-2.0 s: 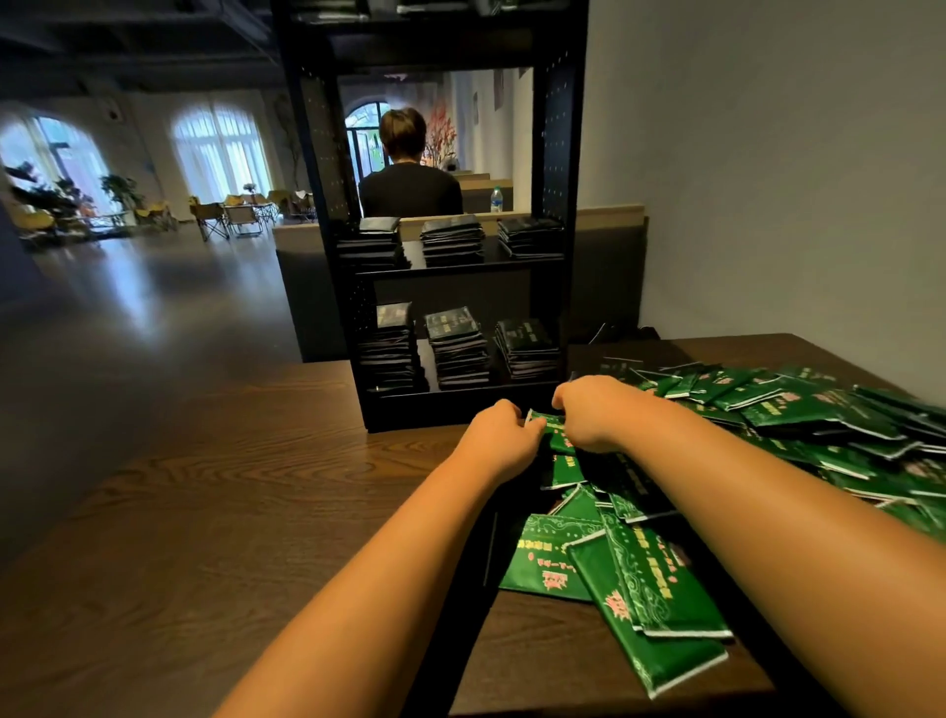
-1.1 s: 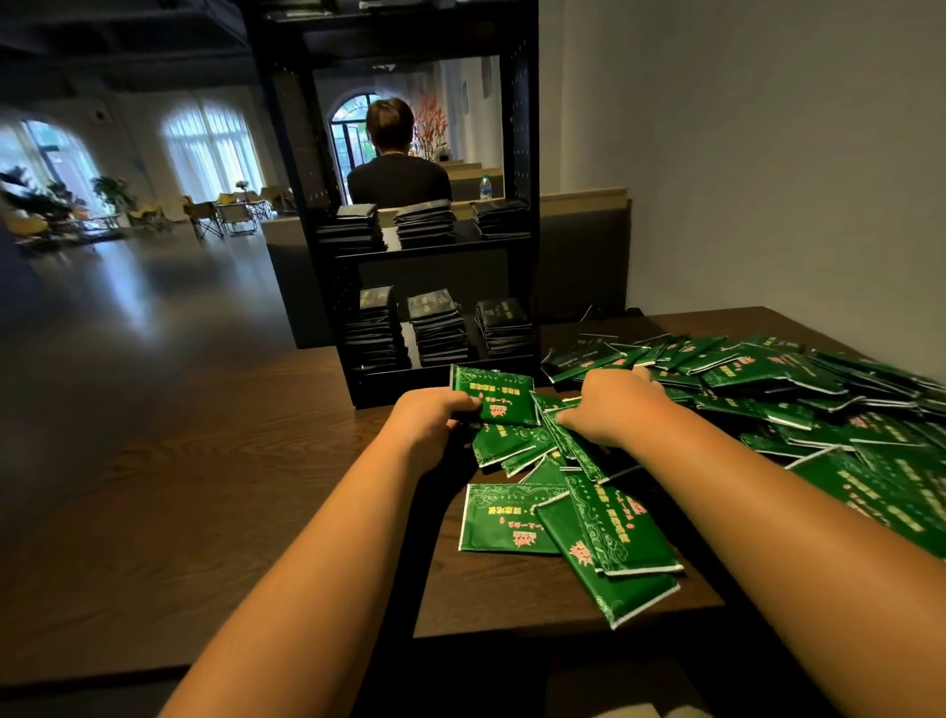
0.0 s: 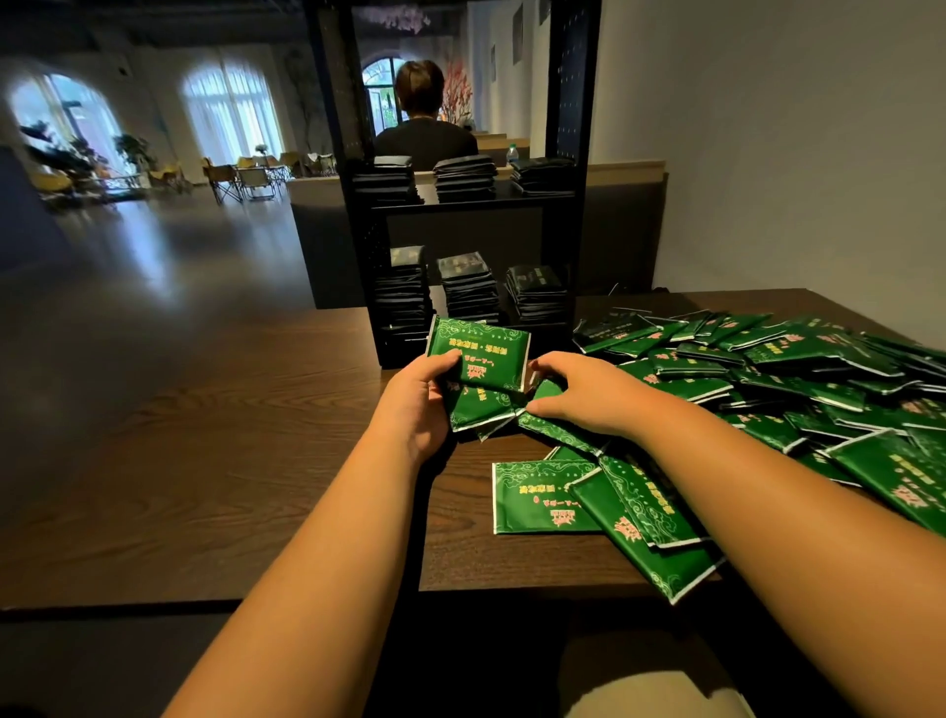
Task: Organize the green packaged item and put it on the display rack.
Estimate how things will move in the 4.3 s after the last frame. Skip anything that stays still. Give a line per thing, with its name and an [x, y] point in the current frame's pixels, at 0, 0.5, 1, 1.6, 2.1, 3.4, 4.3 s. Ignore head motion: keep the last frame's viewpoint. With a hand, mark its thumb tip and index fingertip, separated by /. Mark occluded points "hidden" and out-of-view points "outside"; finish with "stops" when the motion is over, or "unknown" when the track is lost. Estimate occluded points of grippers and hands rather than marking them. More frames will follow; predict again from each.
stack of green packets: [479, 363] [474, 360] [469, 350] [466, 347] [475, 349] [481, 366] [465, 354]
left hand: [462, 364]/[465, 365] [458, 358]/[460, 359] [451, 346]/[455, 334] [454, 335]/[446, 326] [444, 311]/[451, 306] [484, 383]/[473, 357] [464, 374]/[460, 356]
right hand: [528, 408]/[531, 364] [525, 397]/[542, 347] [524, 289]/[548, 288] [475, 354]/[480, 334] [472, 378]/[474, 343] [529, 415]/[554, 361] [522, 371]/[540, 357]

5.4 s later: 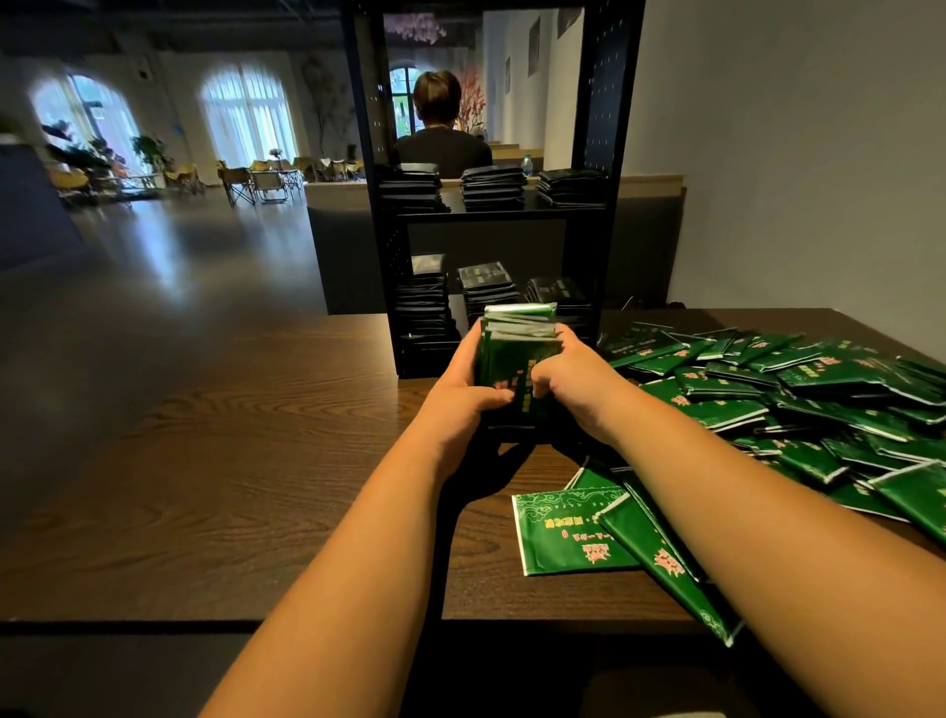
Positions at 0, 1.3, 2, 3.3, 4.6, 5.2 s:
stack of green packets: [519, 363] [507, 374] [526, 371] [558, 274] [565, 262] [563, 260]
left hand: [506, 406]/[497, 330] [518, 409]/[493, 354] [512, 418]/[524, 344] [545, 301]/[536, 292] [558, 283]/[542, 286] [559, 285]/[540, 281]
right hand: [539, 393]/[524, 340] [519, 415]/[516, 385] [525, 404]/[537, 378] [576, 260]/[589, 294] [582, 270]/[594, 303] [590, 269]/[591, 300]

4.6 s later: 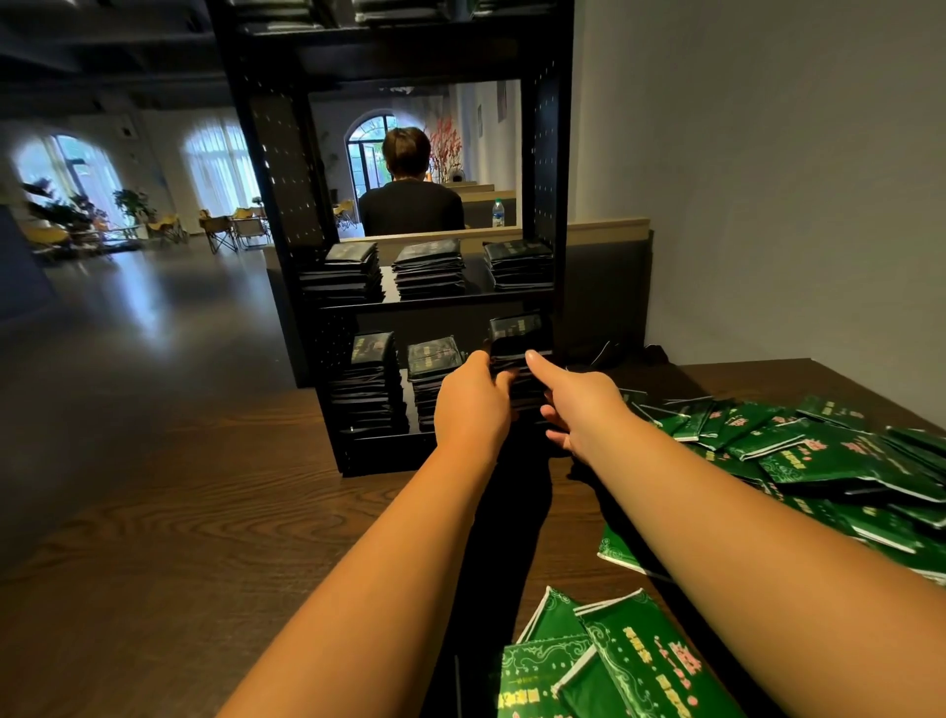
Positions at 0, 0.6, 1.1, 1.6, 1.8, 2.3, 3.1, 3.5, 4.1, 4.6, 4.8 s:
stack of green packets: [609, 666] [609, 666] [609, 666] [609, 666] [609, 666] [622, 644] [505, 473] [445, 423] [458, 440] [464, 448] [470, 444]
left hand: [506, 366]/[490, 368] [507, 367]/[487, 362] [512, 364]/[489, 353] [492, 380]/[476, 361] [522, 439]/[506, 441] outside/[563, 597] [451, 450]/[455, 445] [414, 425]/[433, 434] [408, 461]/[409, 420] [436, 506]/[432, 430] [456, 511]/[454, 432]
right hand: [529, 354]/[548, 382] [538, 351]/[544, 380] [537, 353]/[547, 379] [551, 363]/[554, 390] [555, 432]/[548, 448] [606, 683]/[639, 627] [484, 494]/[544, 442] [456, 459]/[471, 431] [466, 467]/[474, 440] [469, 482]/[459, 449] [467, 490]/[461, 446]

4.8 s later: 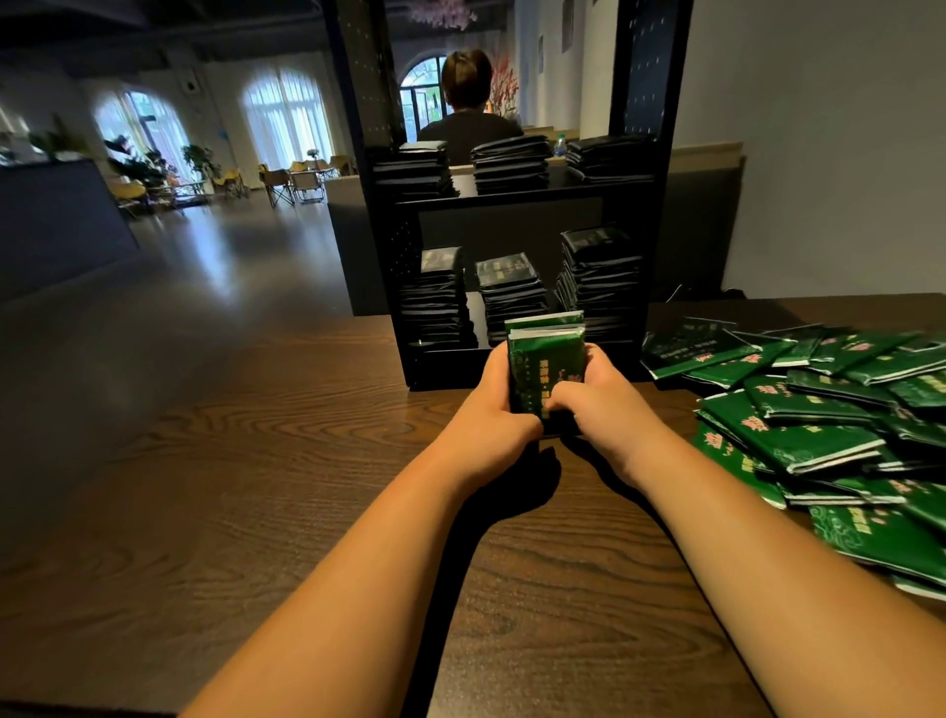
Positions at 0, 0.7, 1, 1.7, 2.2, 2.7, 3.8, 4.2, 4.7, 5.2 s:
stack of green packets: [545, 369] [540, 370] [524, 353] [517, 280] [502, 252] stops
left hand: [540, 424]/[540, 345] [533, 408]/[522, 361] [524, 389]/[500, 351] [502, 322]/[484, 263] [493, 276]/[488, 255] [484, 282]/[483, 269] [484, 263]/[487, 264] [490, 260]/[488, 261] [483, 235]/[476, 228] [635, 355]/[660, 356]
right hand: [551, 404]/[544, 361] [552, 383]/[569, 319] [549, 369]/[552, 339] [540, 278]/[544, 288] [534, 237]/[548, 254] [533, 254]/[541, 275] [548, 249]/[539, 255] [540, 252]/[542, 264] [565, 239]/[540, 234] [756, 332]/[710, 332]

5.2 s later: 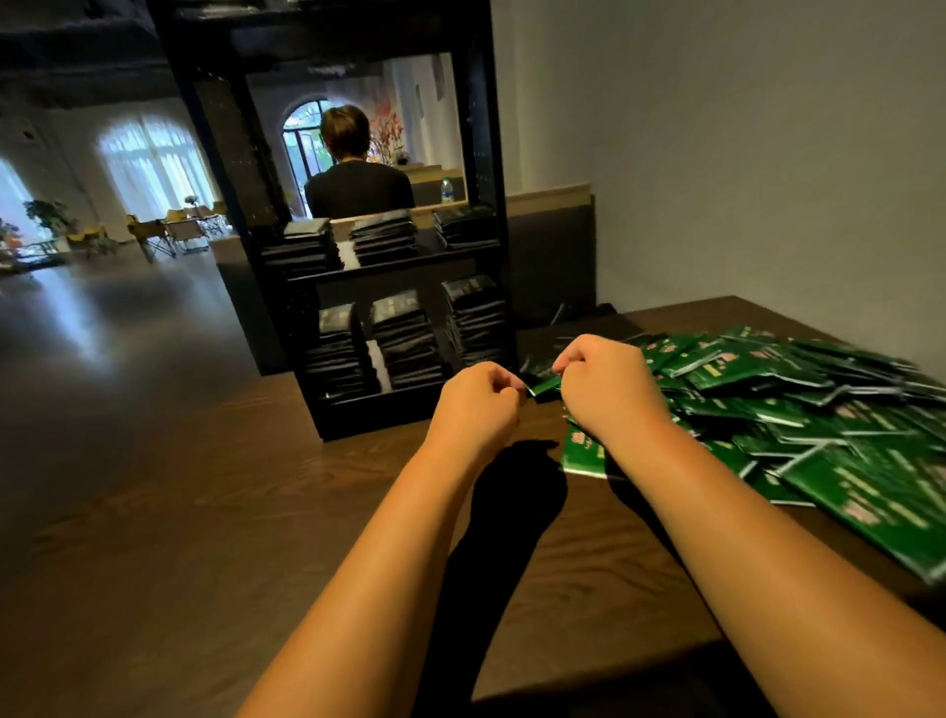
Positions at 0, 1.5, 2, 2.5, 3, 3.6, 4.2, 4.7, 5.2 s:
stack of green packets: [594, 452] [487, 400] [410, 404] [404, 422] [454, 426] [459, 434] [456, 441] [460, 431] [451, 427]
left hand: [508, 395]/[526, 393] [497, 405]/[479, 366] [416, 413]/[411, 398] [401, 408]/[378, 399] [433, 439]/[426, 402] [461, 476]/[439, 403] [449, 476]/[440, 403] [443, 469]/[448, 410] [449, 453]/[438, 416]
right hand: [586, 367]/[557, 371] [494, 349]/[510, 337] [431, 442]/[444, 381] [509, 403]/[508, 391] [477, 416]/[489, 386] [474, 463]/[466, 420] [476, 480]/[461, 413] [478, 461]/[468, 415] [455, 456]/[469, 424]

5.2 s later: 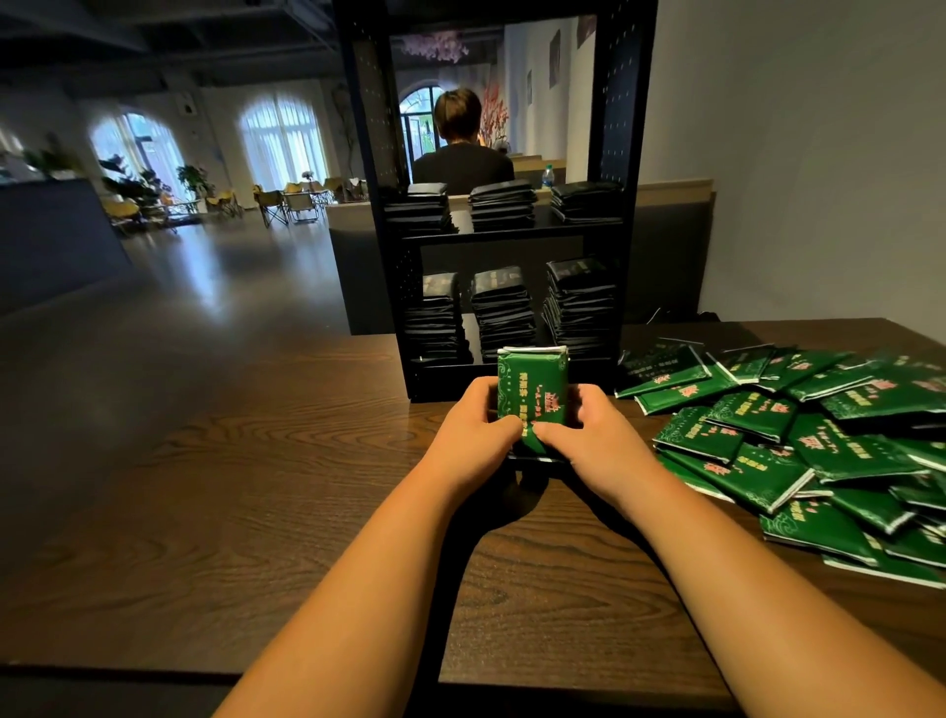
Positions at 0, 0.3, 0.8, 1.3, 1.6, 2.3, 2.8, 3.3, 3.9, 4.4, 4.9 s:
stack of green packets: [532, 397] [524, 381] [481, 306] [441, 282] [435, 279] [426, 278] [429, 278] [418, 276] stops
green packet: hidden hidden hidden hidden hidden hidden hidden hidden [655, 386] [681, 382] [676, 376]
left hand: [526, 423]/[519, 385] [518, 400]/[505, 362] [491, 327]/[457, 273] [420, 313]/[409, 249] [407, 297]/[412, 255] [395, 312]/[405, 272] [400, 306]/[405, 269] [436, 301]/[440, 293] [626, 400]/[630, 362] [668, 408]/[652, 383] [674, 411]/[652, 393]
right hand: [531, 428]/[550, 399] [520, 397]/[531, 379] [491, 293]/[493, 314] [440, 249]/[462, 286] [438, 249]/[458, 279] [436, 263]/[452, 269] [456, 268]/[474, 257] [501, 276]/[478, 268] [683, 395]/[667, 350] [687, 401]/[697, 359] [703, 362]/[705, 344]

